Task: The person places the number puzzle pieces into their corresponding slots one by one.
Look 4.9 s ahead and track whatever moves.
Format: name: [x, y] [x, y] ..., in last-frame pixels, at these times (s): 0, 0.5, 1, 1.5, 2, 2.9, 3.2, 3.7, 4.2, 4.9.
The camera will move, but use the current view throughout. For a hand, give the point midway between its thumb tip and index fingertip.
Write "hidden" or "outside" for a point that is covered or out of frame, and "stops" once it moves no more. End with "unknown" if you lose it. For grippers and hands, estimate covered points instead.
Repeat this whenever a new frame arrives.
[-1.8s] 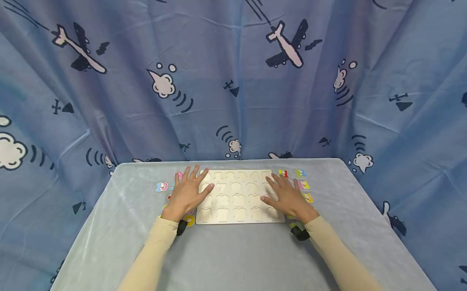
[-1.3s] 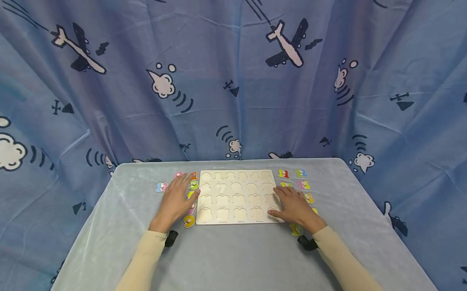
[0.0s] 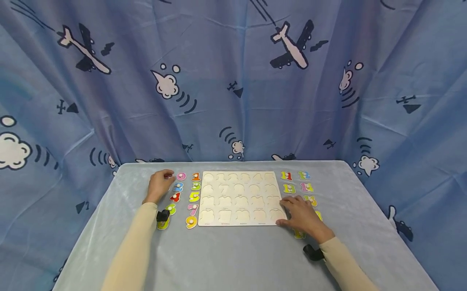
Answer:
pink number 0 puzzle piece: [182, 176] [182, 176] [186, 172] [210, 176] stops
orange number 1 puzzle piece: [196, 177] [196, 177] [196, 177] hidden hidden [205, 171] [219, 177] stops
left hand: [183, 174] [190, 176] [194, 172] [217, 176] [214, 171] [213, 171] [227, 176] [230, 178] [229, 177] [204, 173]

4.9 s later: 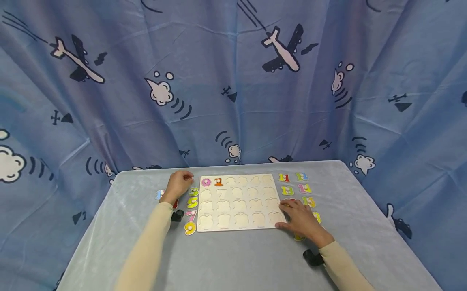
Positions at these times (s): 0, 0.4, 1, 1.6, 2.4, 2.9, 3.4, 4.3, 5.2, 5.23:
blue number 2 puzzle piece: [176, 193] [176, 193] [177, 193] [201, 181] [233, 182] stops
left hand: [201, 177] [182, 186] [184, 192] [208, 179] [239, 180] [238, 180] [232, 171] [202, 188] stops

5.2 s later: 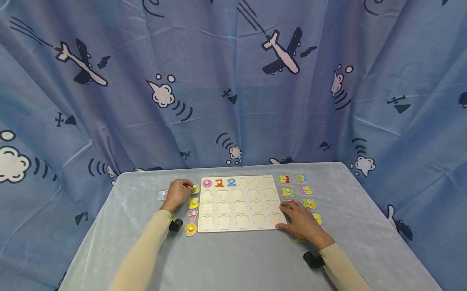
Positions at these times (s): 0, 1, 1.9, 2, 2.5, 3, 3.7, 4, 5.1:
green number 3 puzzle piece: [195, 188] [243, 182] stops
red number 4 puzzle piece: [174, 205] [174, 205] [174, 205] [174, 205] [174, 205] [174, 205] [174, 205] [174, 205] [191, 192]
left hand: [204, 187] [250, 180] [252, 182] [252, 182] [250, 172] [229, 174] [189, 189] [184, 197] [199, 192]

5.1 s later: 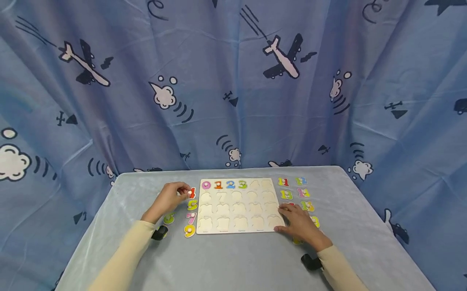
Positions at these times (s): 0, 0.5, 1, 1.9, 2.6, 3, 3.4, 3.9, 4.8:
red number 4 puzzle piece: [190, 193] [216, 188] [240, 183] [255, 184] stops
left hand: [198, 193] [224, 188] [247, 183] [262, 183] [263, 183] [263, 183] [263, 184] [263, 185] [220, 180]

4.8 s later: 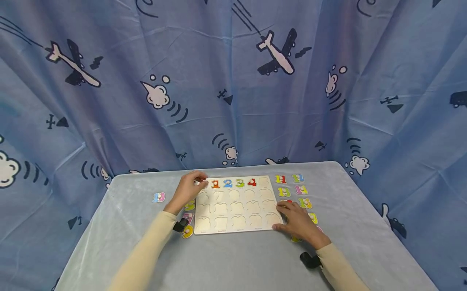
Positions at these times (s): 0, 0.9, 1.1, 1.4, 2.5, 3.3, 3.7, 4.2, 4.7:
yellow number 5 puzzle piece: [190, 205] [191, 204] [191, 205] [190, 200] [253, 180] [264, 182] stops
left hand: [216, 180] [199, 204] [199, 205] [199, 200] [260, 179] [272, 181] [272, 181] [268, 174] [243, 175]

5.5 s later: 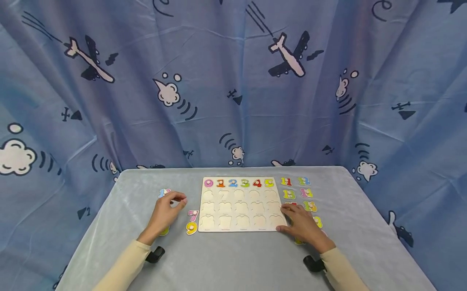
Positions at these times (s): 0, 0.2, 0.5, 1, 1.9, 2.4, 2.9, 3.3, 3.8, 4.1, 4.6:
green number 6 puzzle piece: [171, 216] [171, 216] [171, 215] [170, 214] [202, 196] [208, 195] stops
pink number 7 puzzle piece: [193, 215] [193, 215] [193, 215] [193, 215] [193, 215] [193, 215] [193, 215] [193, 215] [193, 215] [194, 214] [199, 201]
left hand: [196, 198] [186, 205] [181, 212] [179, 214] [209, 195] [215, 194] [216, 195] [212, 196] [205, 210] [204, 213] [210, 201]

